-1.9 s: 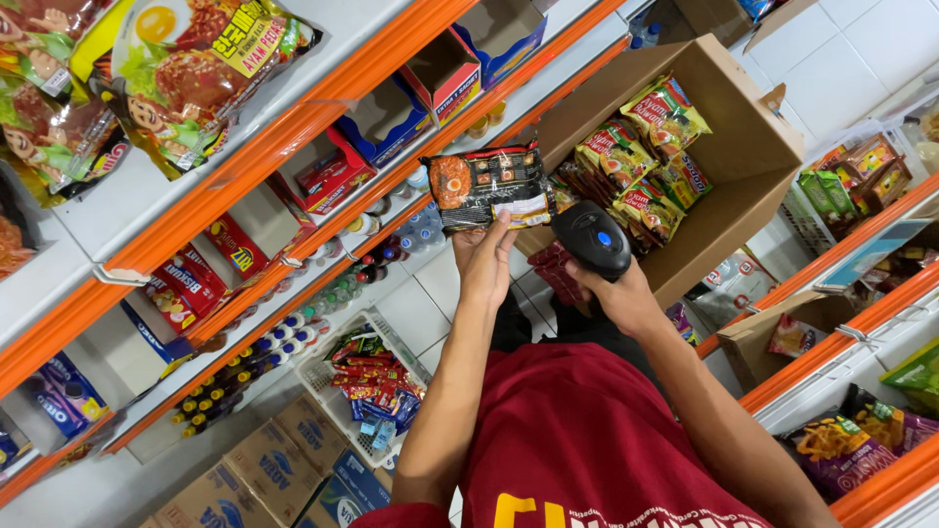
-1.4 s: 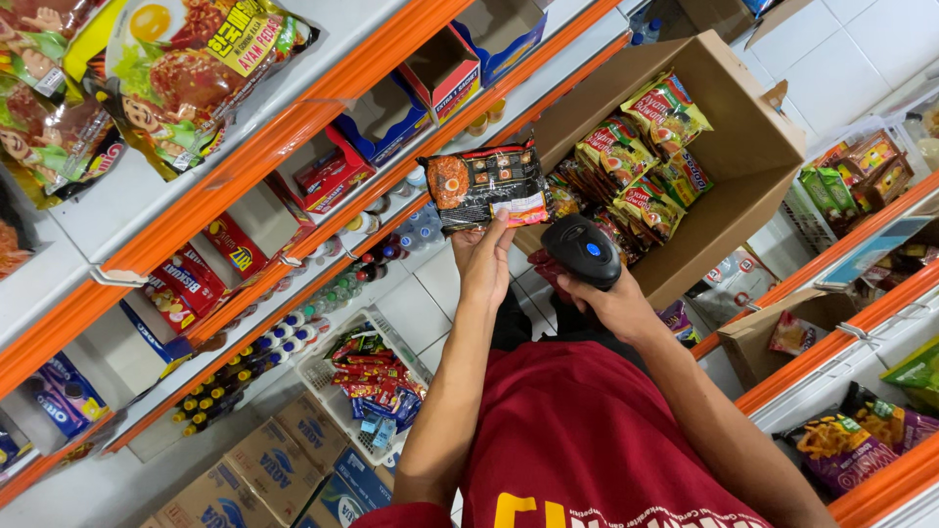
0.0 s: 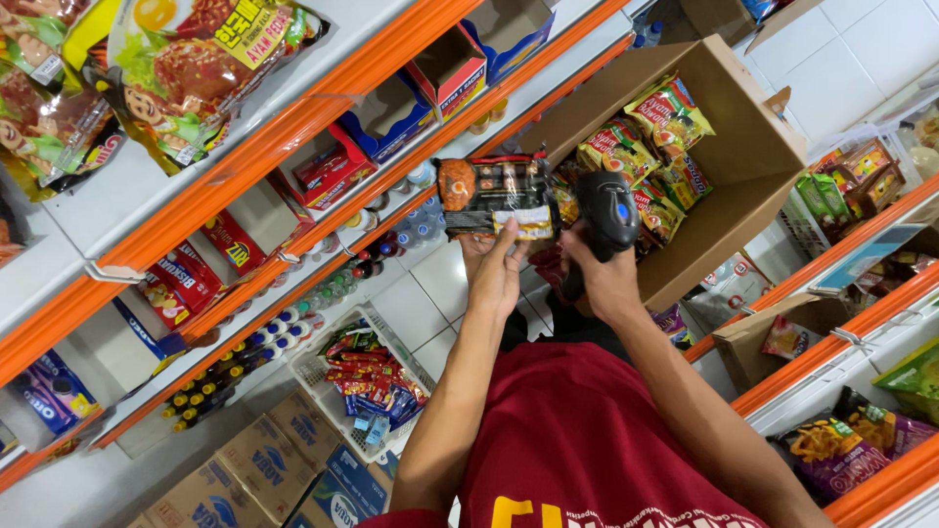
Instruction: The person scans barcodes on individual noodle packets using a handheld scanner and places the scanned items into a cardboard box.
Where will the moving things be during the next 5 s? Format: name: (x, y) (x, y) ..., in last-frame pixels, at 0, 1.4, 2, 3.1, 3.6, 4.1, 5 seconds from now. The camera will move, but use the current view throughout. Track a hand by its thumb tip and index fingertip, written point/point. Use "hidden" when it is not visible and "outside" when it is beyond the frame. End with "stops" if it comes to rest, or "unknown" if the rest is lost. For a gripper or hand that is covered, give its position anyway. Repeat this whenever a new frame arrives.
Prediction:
black handheld barcode scanner: (606, 214) (567, 262) (564, 255) (566, 248) (400, 281) (89, 353) outside
black and orange Sedaap noodle packet: (494, 197) (478, 191) (475, 187) (465, 285) (353, 321) outside outside
left hand: (512, 225)/(482, 209) (501, 219)/(466, 205) (498, 217)/(461, 200) (445, 314)/(488, 270) (353, 339)/(353, 307) outside outside
right hand: (562, 241)/(570, 235) (548, 294)/(552, 284) (539, 285)/(545, 283) (531, 298)/(532, 281) (387, 335)/(385, 303) (59, 392)/outside outside

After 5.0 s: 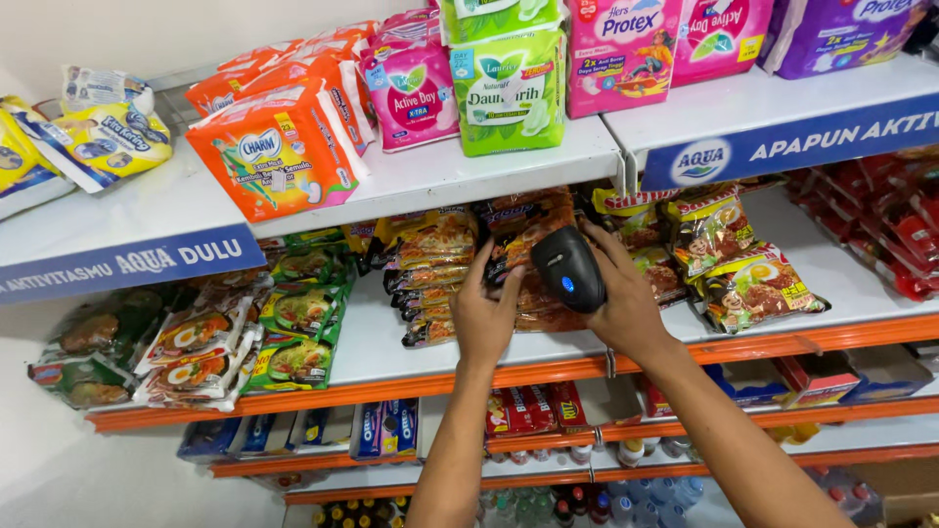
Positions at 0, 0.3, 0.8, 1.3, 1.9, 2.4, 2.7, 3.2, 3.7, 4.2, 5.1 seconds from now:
black handheld barcode scanner: (568, 270) (560, 289) (548, 280) (553, 308) outside outside outside outside outside outside outside
black and orange Sedaap noodle packet: (525, 246) (540, 233) (541, 225) (545, 239) hidden hidden hidden hidden hidden hidden hidden
left hand: (519, 270)/(492, 241) (523, 259)/(498, 244) (505, 266)/(494, 239) (514, 294)/(480, 256) (825, 518)/(840, 498) outside outside outside outside outside outside
right hand: (572, 295)/(576, 237) (565, 290)/(570, 244) (559, 304)/(556, 237) (587, 320)/(561, 262) outside outside outside outside outside outside outside

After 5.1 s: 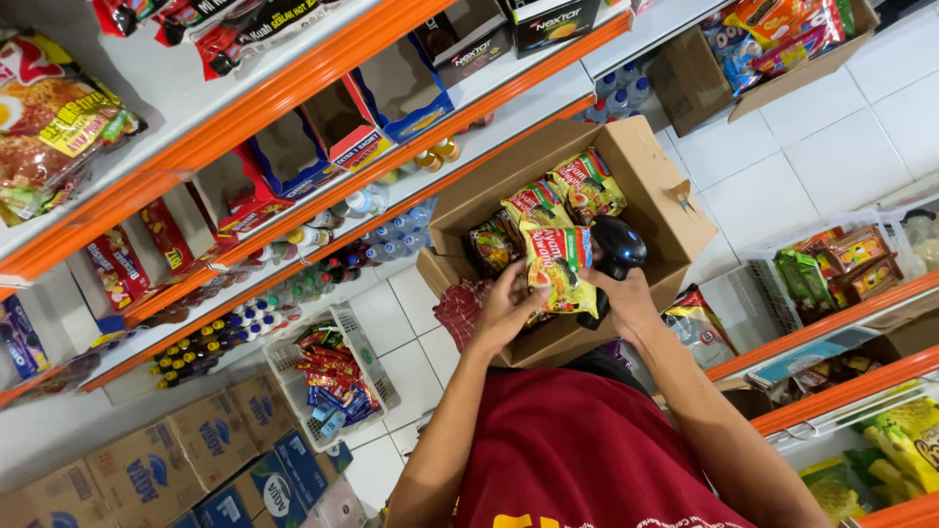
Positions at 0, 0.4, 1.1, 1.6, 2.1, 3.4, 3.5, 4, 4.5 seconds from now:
black handheld barcode scanner: (616, 246) (600, 252) (554, 227) (550, 225) (477, 215) (336, 315) (335, 315) (337, 264) (337, 235)
yellow Ayam Bawang noodle packet: (559, 268) (551, 279) (499, 268) (483, 269) (408, 262) (317, 232) (317, 232) (269, 256) (237, 293)
left hand: (544, 292)/(532, 261) (537, 289)/(535, 282) (468, 290)/(481, 277) (433, 285)/(458, 273) (351, 288)/(356, 254) (263, 259)/(274, 232) (262, 259)/(272, 232) (283, 324)/(247, 298) (180, 334)/(144, 269)
right hand: (583, 274)/(591, 261) (573, 282)/(579, 270) (533, 259)/(535, 238) (523, 263)/(531, 242) (447, 254)/(456, 227) (323, 347)/(336, 334) (321, 348)/(336, 333) (303, 309)/(324, 251) (307, 286)/(327, 259)

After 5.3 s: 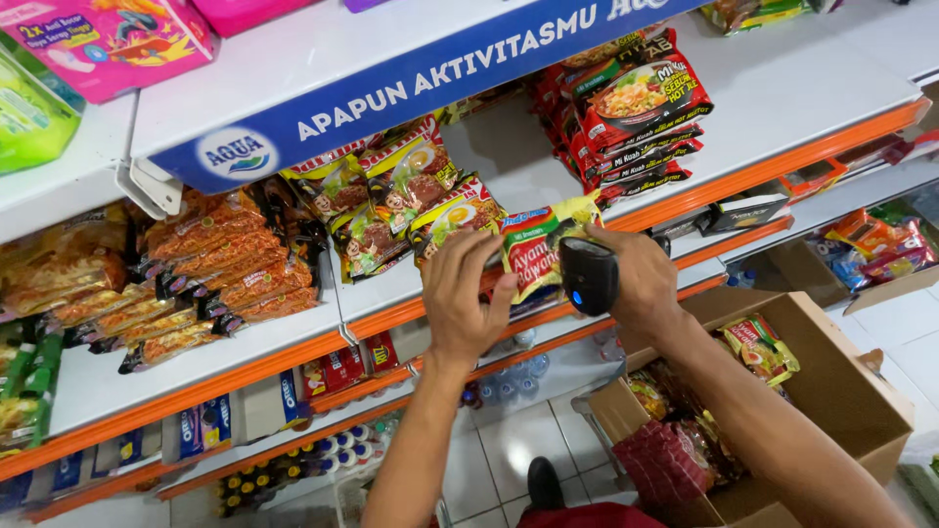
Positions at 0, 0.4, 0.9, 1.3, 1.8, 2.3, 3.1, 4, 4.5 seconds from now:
black handheld barcode scanner: (588, 274) (577, 260) (551, 250) (511, 256) (509, 226) (481, 222) (512, 234) (444, 219) (447, 230)
yellow Ayam Bawang noodle packet: (549, 246) (540, 240) (530, 221) (525, 195) (515, 194) stops
yellow Sarimi fried noodle packet: (456, 220) (449, 226) (445, 241) (437, 244) (434, 249) (435, 257) (433, 276) (380, 272) (371, 270)
yellow Sarimi fried noodle packet: (370, 242) (370, 242) (370, 242) (370, 242) (370, 242) (346, 206) (354, 247) hidden hidden
yellow Sarimi fried noodle packet: (411, 173) (411, 173) (411, 173) (411, 173) (411, 173) (411, 173) (355, 207) (333, 207) (333, 207)
left hand: (510, 264)/(488, 233) (464, 264)/(468, 213) (444, 286)/(453, 237) (445, 289)/(451, 244) (446, 297)/(429, 255) (399, 223)/(355, 209) (326, 244)/(324, 244) (389, 305)/(367, 269) (382, 305)/(356, 274)
right hand: (580, 270)/(592, 242) (585, 256)/(587, 235) (584, 270)/(568, 221) (546, 275)/(518, 219) (518, 265)/(525, 224) (464, 261)/(483, 234) (477, 271)/(490, 255) (421, 258)/(429, 247) (425, 270)/(429, 252)

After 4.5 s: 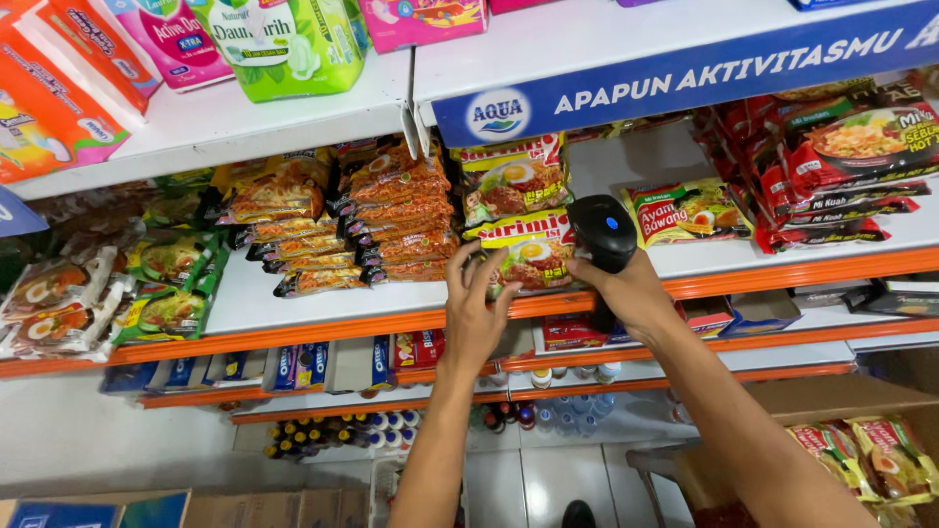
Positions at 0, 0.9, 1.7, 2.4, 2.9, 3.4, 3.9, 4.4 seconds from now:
black handheld barcode scanner: (603, 233) (590, 251) (725, 281) (758, 309) (881, 252) (928, 250) (935, 232) outside
yellow Ayam Bawang noodle packet: (685, 213) (685, 213) (685, 213) (701, 211) (706, 204) (702, 220) stops
left hand: (522, 288)/(507, 253) (530, 289)/(495, 257) (672, 290)/(675, 269) (693, 246)/(709, 218) (700, 242)/(718, 214) (848, 206)/(787, 137) (879, 189)/(821, 123) (892, 197)/(828, 128)
right hand: (571, 266)/(577, 250) (569, 280)/(580, 269) (710, 307)/(723, 284) (731, 316)/(746, 307) (829, 247)/(859, 246) (879, 247)/(895, 232) (888, 237)/(896, 220) (904, 240)/(918, 221)

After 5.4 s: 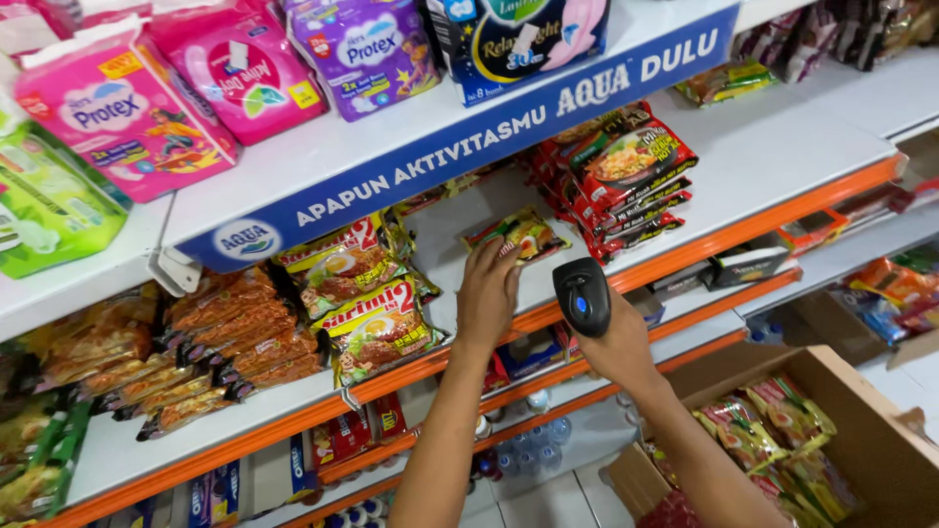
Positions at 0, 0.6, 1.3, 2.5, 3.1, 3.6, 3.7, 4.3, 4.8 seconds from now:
black handheld barcode scanner: (582, 296) (701, 424) (804, 500) (803, 485) (779, 504) (821, 514) (824, 514) (780, 514) (762, 498)
yellow Ayam Bawang noodle packet: (738, 431) (738, 431) (738, 431) (739, 467) (687, 473) (701, 453) (709, 441) (728, 417) (716, 409)
left hand: (518, 269)/(518, 250) (637, 418)/(642, 414) (734, 466)/(717, 452) (715, 482)/(724, 453) (669, 473)/(671, 453) (675, 458)/(683, 446) (687, 452)/(691, 434) (715, 438)/(710, 415) (703, 433)/(694, 407)
right hand: (572, 314)/(582, 295) (679, 445)/(689, 441) (794, 504)/(769, 496) (783, 486)/(768, 480) (719, 504)/(748, 481) (765, 509)/(786, 500) (778, 518)/(784, 509) outside/(774, 493) (739, 523)/(754, 488)

